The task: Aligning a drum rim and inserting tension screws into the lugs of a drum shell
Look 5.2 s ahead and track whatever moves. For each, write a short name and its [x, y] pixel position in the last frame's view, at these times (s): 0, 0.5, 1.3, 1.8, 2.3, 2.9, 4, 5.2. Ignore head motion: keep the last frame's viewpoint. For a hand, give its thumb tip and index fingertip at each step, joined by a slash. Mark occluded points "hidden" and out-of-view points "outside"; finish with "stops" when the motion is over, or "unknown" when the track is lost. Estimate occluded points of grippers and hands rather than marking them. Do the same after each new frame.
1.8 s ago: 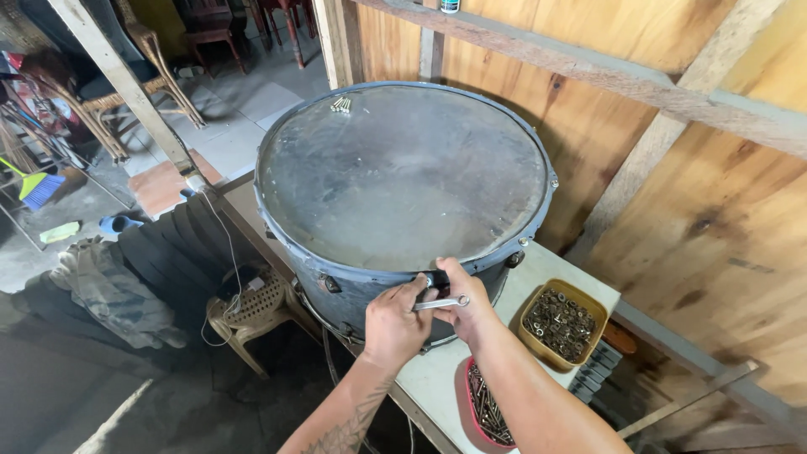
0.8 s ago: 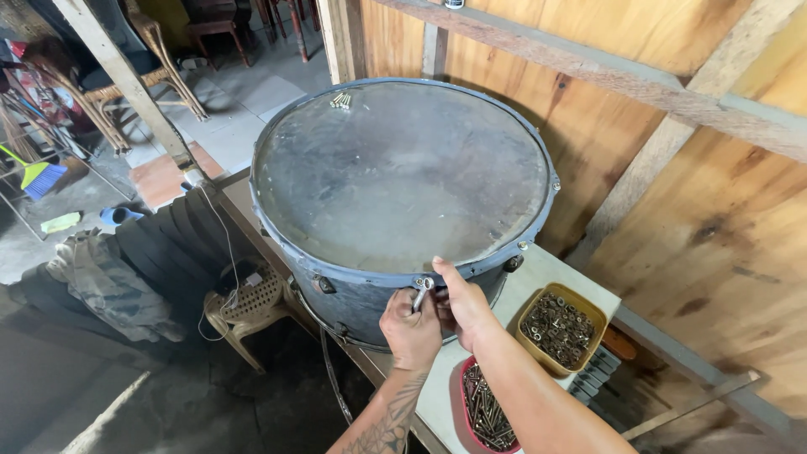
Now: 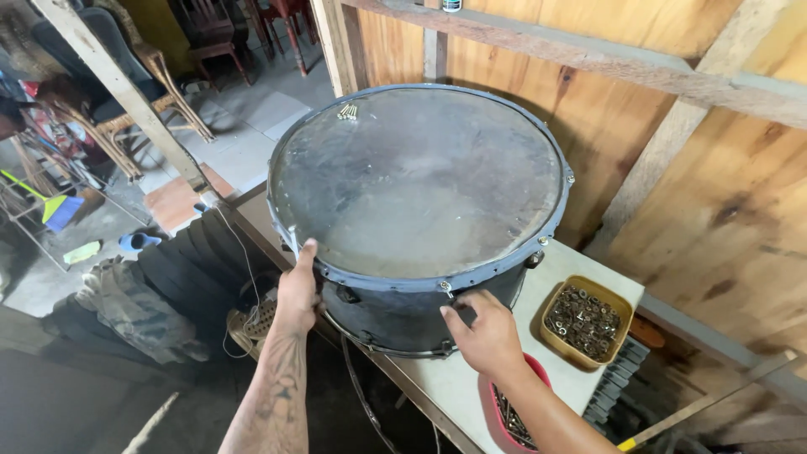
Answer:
silver wrench: [295, 242] [304, 246] [336, 276] [316, 253] [287, 247] [306, 275] [352, 295] [380, 285]
left hand: [309, 238]/[315, 268] [333, 257]/[334, 279] [366, 275]/[356, 310] [345, 251]/[335, 289] [311, 246]/[313, 284] [318, 272]/[319, 307] [357, 327]/[367, 315] [362, 314]/[364, 317]
right hand: [446, 307]/[455, 306] [449, 307]/[460, 296] [493, 298]/[496, 295] [468, 286]/[470, 284] [475, 244]/[455, 289] [451, 260]/[447, 284] stops

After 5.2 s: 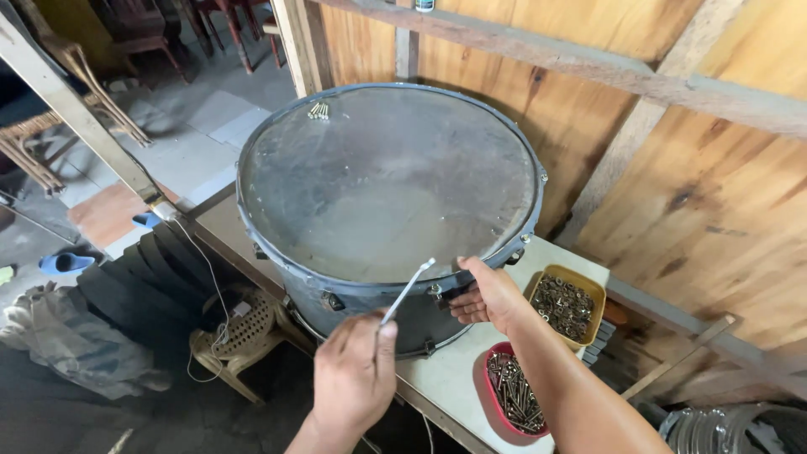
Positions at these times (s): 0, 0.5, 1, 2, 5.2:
silver wrench: [403, 295] [382, 305] [425, 298] [249, 224] [263, 339]
left hand: [390, 328]/[388, 330] [355, 328]/[366, 323] [400, 285]/[391, 282] [273, 224]/[279, 255] [270, 334]/[283, 343]
right hand: [460, 260]/[454, 290] [467, 270]/[458, 298] [443, 301]/[449, 289] [470, 265]/[477, 266] [495, 275]/[497, 270]

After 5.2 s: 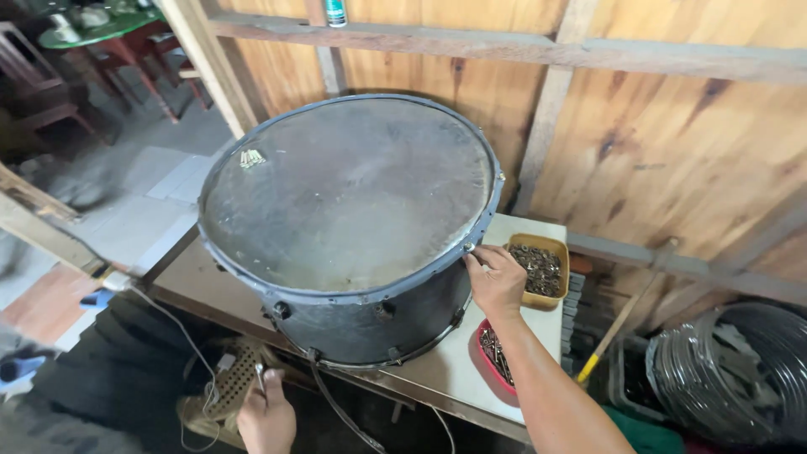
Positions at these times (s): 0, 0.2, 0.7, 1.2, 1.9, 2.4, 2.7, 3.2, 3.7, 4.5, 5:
silver wrench: [261, 380] [236, 345] hidden hidden [452, 286] stops
left hand: [267, 373]/[282, 378] [248, 337]/[261, 363] unknown

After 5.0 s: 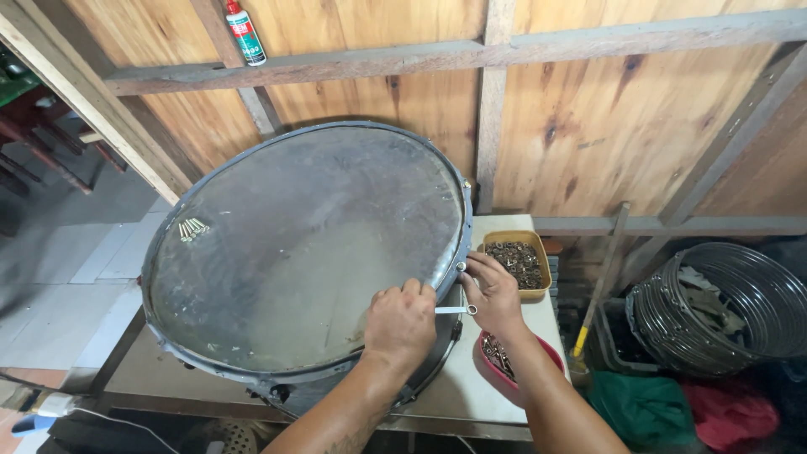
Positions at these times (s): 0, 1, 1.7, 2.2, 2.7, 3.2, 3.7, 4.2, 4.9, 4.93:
silver wrench: [453, 310] [451, 308] [426, 287] [212, 432] [286, 414] [335, 409] [472, 402] [547, 357] [556, 341] [556, 341]
large drum with blue rim: [306, 267] [306, 267] [306, 267] [306, 267] [326, 265] [316, 259] [324, 255] stops
red tub of screws: [503, 358] [503, 358] [503, 358] [503, 358] [503, 358] [503, 358] [503, 358] [523, 352] stops
left hand: [421, 305]/[422, 309] [423, 301]/[422, 304] [417, 283]/[409, 282] [234, 412]/[247, 426] [297, 405]/[292, 398] [346, 393]/[319, 386] [470, 421]/[466, 401] outside [515, 429]/[505, 438] [521, 421]/[509, 427]
right hand: [462, 272]/[459, 266] [459, 274]/[461, 267] [482, 380]/[479, 378] [456, 357]/[455, 318] [444, 358]/[450, 296] [453, 317]/[452, 275] [464, 383]/[463, 395] [527, 344]/[527, 352] [548, 349]/[557, 356] [549, 351]/[557, 357]

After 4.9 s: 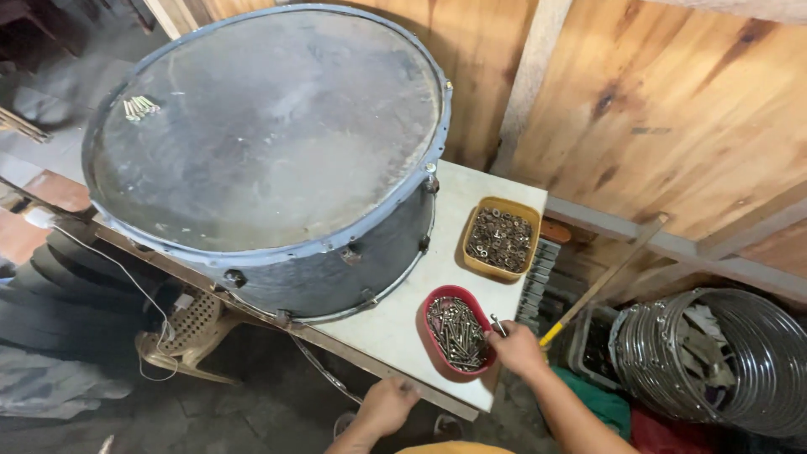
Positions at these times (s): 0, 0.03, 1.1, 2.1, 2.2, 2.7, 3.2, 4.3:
silver wrench: [499, 328] [500, 328] [511, 364] [511, 366] [515, 373] [512, 356] [478, 356] [479, 355]
long tension screw: hidden hidden hidden hidden hidden [421, 301] [384, 305] [318, 260]
left hand: [419, 390]/[409, 393] [427, 386]/[417, 386] [435, 319]/[447, 318] [429, 326]/[438, 321] [437, 326]/[444, 314] [420, 296]/[412, 271] [378, 302]/[368, 285] [323, 246]/[324, 245]
right hand: [487, 332]/[494, 342] [487, 335]/[493, 343] [499, 365]/[500, 369] [498, 370]/[497, 374] [504, 376]/[501, 379] [503, 360]/[498, 360] [463, 349]/[459, 348] [465, 354]/[462, 355]

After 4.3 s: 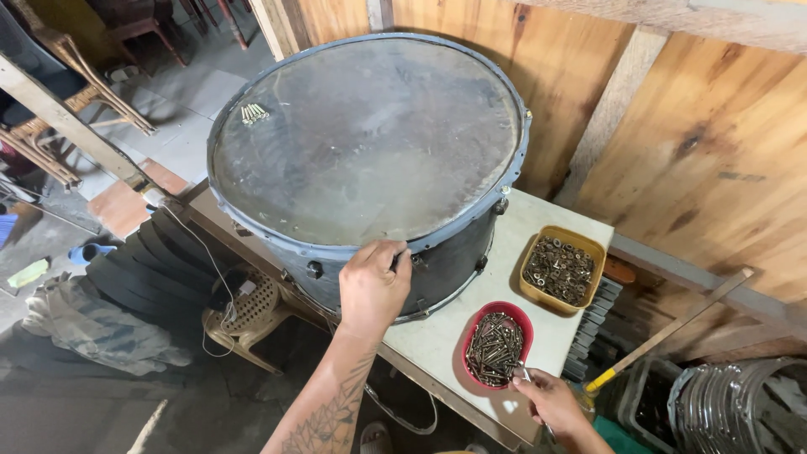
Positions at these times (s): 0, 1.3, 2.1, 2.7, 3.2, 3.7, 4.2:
silver wrench: [530, 382] [573, 333] [601, 356] [579, 310] [539, 302] [577, 318] [584, 331]
red tub of screws: [497, 346] [486, 345] [475, 326] [476, 319] stops
yellow tub of washers: [561, 270] [563, 282] [538, 323] stops
long tension screw: [396, 261] hidden hidden [388, 390] [378, 397] [416, 361] [531, 324]
left hand: [402, 249]/[403, 249] [448, 384]/[450, 373] [432, 372]/[441, 351] [392, 393]/[395, 366] [380, 400]/[386, 373] [425, 363]/[426, 350] [524, 327]/[524, 318]
right hand: [515, 379]/[511, 379] [561, 336]/[569, 321] [588, 353]/[589, 348] [574, 312]/[566, 314] [542, 312]/[539, 302] [551, 301]/[547, 303] [546, 327]/[556, 324]

